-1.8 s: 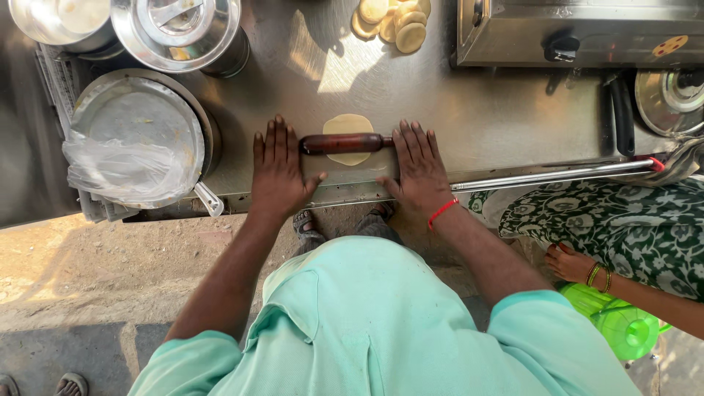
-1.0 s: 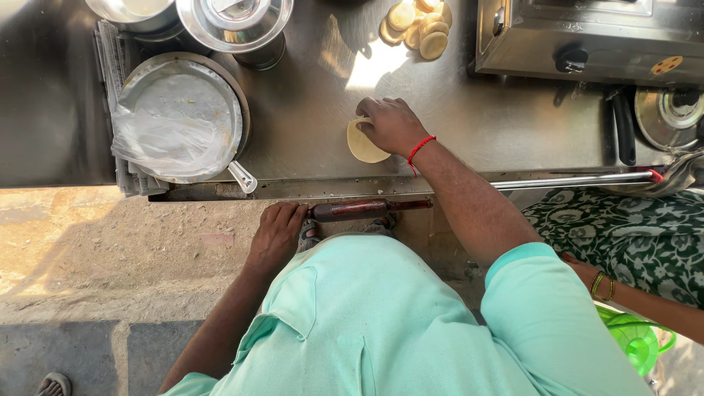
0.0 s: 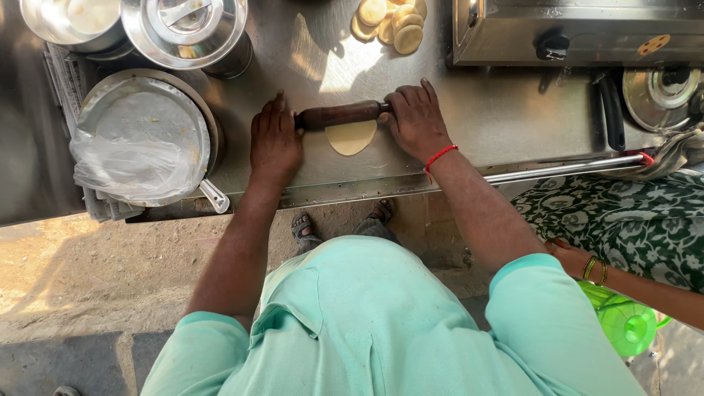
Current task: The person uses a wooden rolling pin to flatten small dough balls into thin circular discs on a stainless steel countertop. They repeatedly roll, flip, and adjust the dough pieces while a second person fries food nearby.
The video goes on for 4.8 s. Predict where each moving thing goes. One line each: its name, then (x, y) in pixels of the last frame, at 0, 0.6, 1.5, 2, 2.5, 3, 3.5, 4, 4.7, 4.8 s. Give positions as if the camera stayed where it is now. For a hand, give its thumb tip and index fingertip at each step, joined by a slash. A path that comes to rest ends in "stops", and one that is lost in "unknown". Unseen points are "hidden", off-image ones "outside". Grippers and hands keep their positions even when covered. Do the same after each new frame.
dark wooden rolling pin: (340, 114) (341, 134) (329, 218) (341, 204) (333, 114) (331, 108) (349, 108) (347, 97) (335, 202) (325, 217)
left hand: (303, 135)/(288, 107) (324, 162)/(289, 118) (282, 230)/(283, 216) (292, 212)/(293, 199) (303, 138)/(281, 104) (315, 120)/(276, 82) (332, 124)/(294, 81) (327, 104)/(287, 64) (284, 215)/(286, 201) (276, 233)/(277, 217)
right hand: (382, 125)/(388, 102) (374, 165)/(395, 118) (341, 122)/(344, 111) (389, 113)/(388, 111) (367, 135)/(380, 100) (365, 125)/(386, 81) (380, 129)/(407, 87) (379, 116)/(410, 77) (333, 103)/(329, 98) (331, 105)/(334, 102)

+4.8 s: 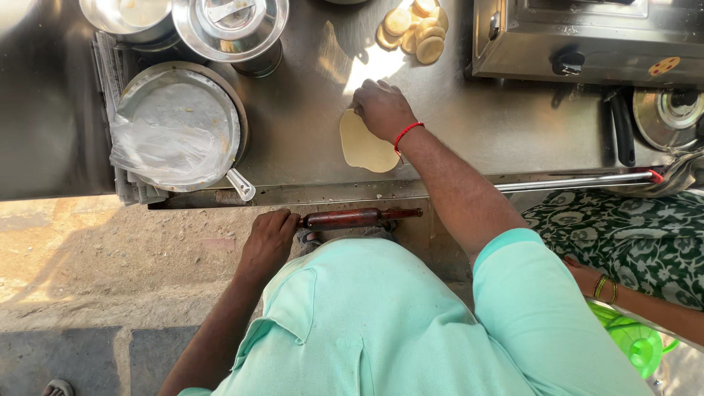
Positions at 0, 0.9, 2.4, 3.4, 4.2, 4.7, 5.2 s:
dark wooden rolling pin: (342, 219) (355, 224) (357, 127) (357, 109) (373, 128) (363, 143) (363, 128)
pale dough disc: (368, 140) (380, 160) (374, 130) stops
left hand: (293, 231)/(295, 215) (308, 235)/(308, 220) (314, 150)/(309, 123) (318, 87)/(306, 57) (334, 125)/(326, 90) (308, 136)/(312, 121) (308, 124)/(307, 103)
right hand: (357, 111)/(359, 108) (371, 157)/(374, 149) (401, 146)/(399, 123) (396, 115)/(406, 88) (404, 150)/(422, 116) (411, 159)/(408, 142) (399, 143)/(405, 114)

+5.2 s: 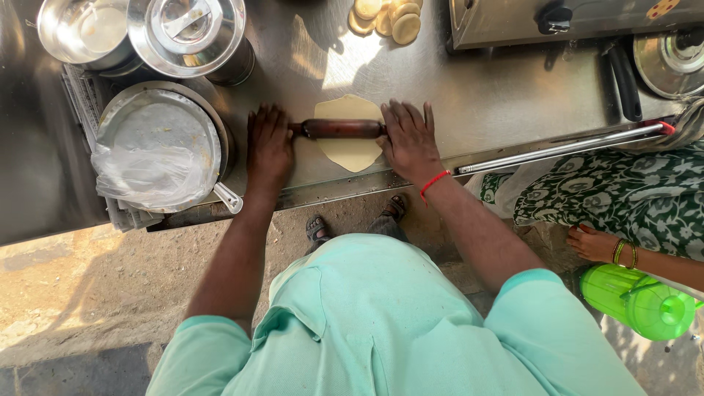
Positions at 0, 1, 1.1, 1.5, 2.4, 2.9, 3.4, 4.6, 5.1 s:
dark wooden rolling pin: (343, 129) (331, 202) (326, 210) (319, 220) (336, 226) (351, 227) (341, 219) (314, 224) (315, 224)
pale dough disc: (350, 133) (350, 133) (350, 132) (349, 145) (371, 167) (562, 115) (546, 103) stops
pale dough disc: hidden hidden hidden hidden hidden hidden hidden (378, 137) (375, 157)
left hand: (287, 133)/(283, 112) (275, 224)/(272, 209) (271, 233)/(269, 218) (272, 235)/(267, 225) (286, 242)/(283, 227) (299, 237)/(299, 221) (287, 235)/(286, 219) (266, 247)/(259, 234) (265, 246)/(260, 232)
right hand: (383, 138)/(385, 108) (346, 96)/(344, 98) (346, 92)/(346, 96) (333, 116)/(336, 103) (369, 160)/(366, 152) (589, 131)/(586, 128) (488, 130)/(490, 123) (382, 146)/(384, 117) (370, 165)/(374, 154)

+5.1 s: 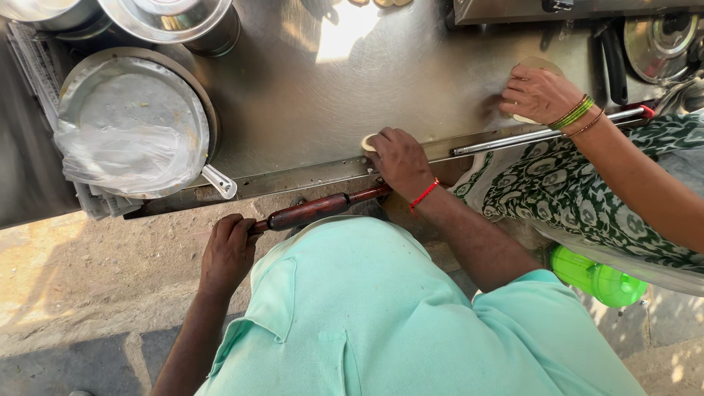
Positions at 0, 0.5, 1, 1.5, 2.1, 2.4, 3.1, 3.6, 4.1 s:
dark wooden rolling pin: (309, 211) (316, 210) (313, 218) (288, 228) (329, 179) (322, 97) (321, 120) (284, 110) (290, 110)
pale dough disc: (372, 143) (329, 113) (322, 115) (322, 115) (322, 115) (322, 115) (329, 151) (338, 123) (335, 109)
round metal plate lid: (133, 124) (133, 124) (133, 124) (101, 128) (91, 127) stops
clear plastic bag: (116, 153) (116, 153) (116, 153) (59, 135) (49, 130) stops
steel ladle with flat handle: (220, 181) (220, 181) (220, 181) (122, 214) (106, 219) stops
left hand: (258, 234)/(252, 220) (262, 234)/(257, 219) (260, 244)/(258, 226) (253, 253)/(248, 239) (273, 195)/(269, 181) (270, 114)/(263, 92) (270, 146)/(268, 127) (242, 156)/(237, 138) (250, 157)/(244, 138)
right hand: (367, 151)/(372, 140) (333, 153)/(331, 112) (256, 174)/(227, 165) (128, 210)/(123, 206) (365, 190)/(357, 154) (368, 109)/(365, 84) (340, 164)/(336, 138) (344, 117)/(340, 105) (320, 156)/(334, 97)

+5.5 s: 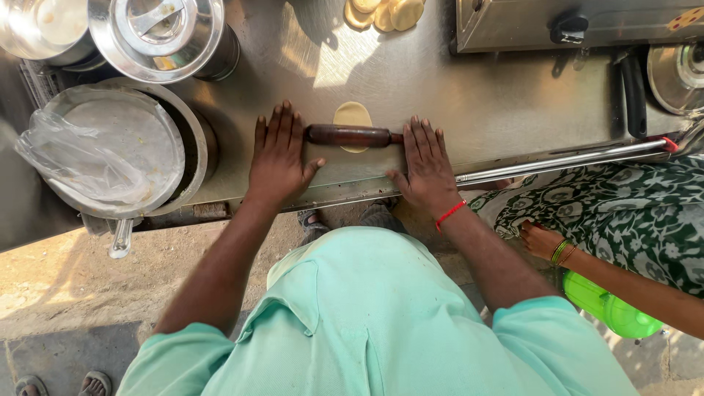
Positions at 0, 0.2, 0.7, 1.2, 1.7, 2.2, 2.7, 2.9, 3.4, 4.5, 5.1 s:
dark wooden rolling pin: (349, 136) (344, 148) (318, 207) (331, 175) (349, 159) (349, 158) (352, 159) (350, 162) (322, 214) (355, 127) (359, 137)
pale dough disc: (353, 126) (353, 126) (343, 138) (358, 139) (358, 139) (358, 139) (358, 139) (353, 132) (362, 146) (368, 138) (368, 138)
left hand: (320, 156)/(295, 111) (297, 175)/(298, 151) (270, 228)/(269, 210) (280, 193)/(282, 174) (333, 192)/(302, 135) (336, 192)/(300, 136) (309, 178)/(304, 147) (295, 179)/(305, 160) (283, 220)/(283, 207) (313, 135)/(312, 107) (343, 164)/(311, 108)
right hand: (385, 169)/(407, 121) (384, 147)/(388, 115) (343, 124)/(345, 116) (400, 145)/(407, 131) (383, 192)/(407, 144) (384, 198)/(409, 150) (392, 193)/(408, 155) (366, 125)/(360, 105) (350, 123)/(351, 116) (400, 141)/(411, 119) (390, 169)/(420, 126)

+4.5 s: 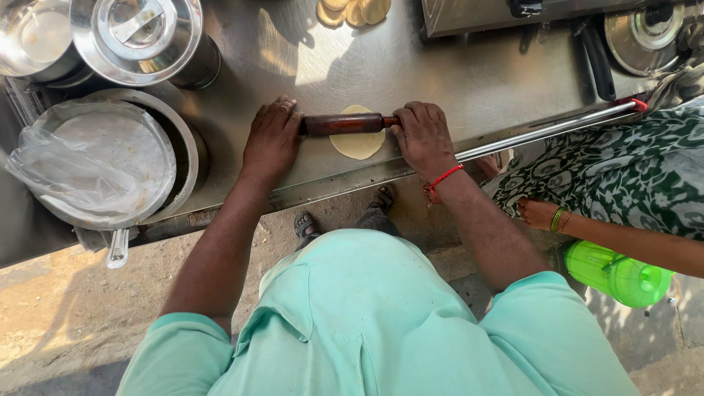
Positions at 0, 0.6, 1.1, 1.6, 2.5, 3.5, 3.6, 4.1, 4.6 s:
dark wooden rolling pin: (343, 124) (348, 133) (352, 120) (351, 176) (331, 220) (338, 150) (335, 132) (337, 129) (340, 159)
pale dough disc: (356, 133) (356, 133) (356, 133) (354, 132) (339, 161) (340, 120) stops
left hand: (303, 136)/(299, 109) (335, 162)/(298, 110) (338, 146)/(305, 97) (300, 194)/(305, 176) (281, 239)/(287, 220) (329, 188)/(289, 133) (326, 169)/(284, 116) (327, 165)/(288, 111) (293, 185)/(293, 158)
right hand: (388, 133)/(397, 111) (382, 162)/(407, 117) (388, 147)/(417, 100) (354, 110)/(347, 105) (352, 135)/(350, 134) (378, 172)/(394, 125) (375, 157)/(393, 108) (378, 160)/(400, 110) (391, 182)/(399, 144)

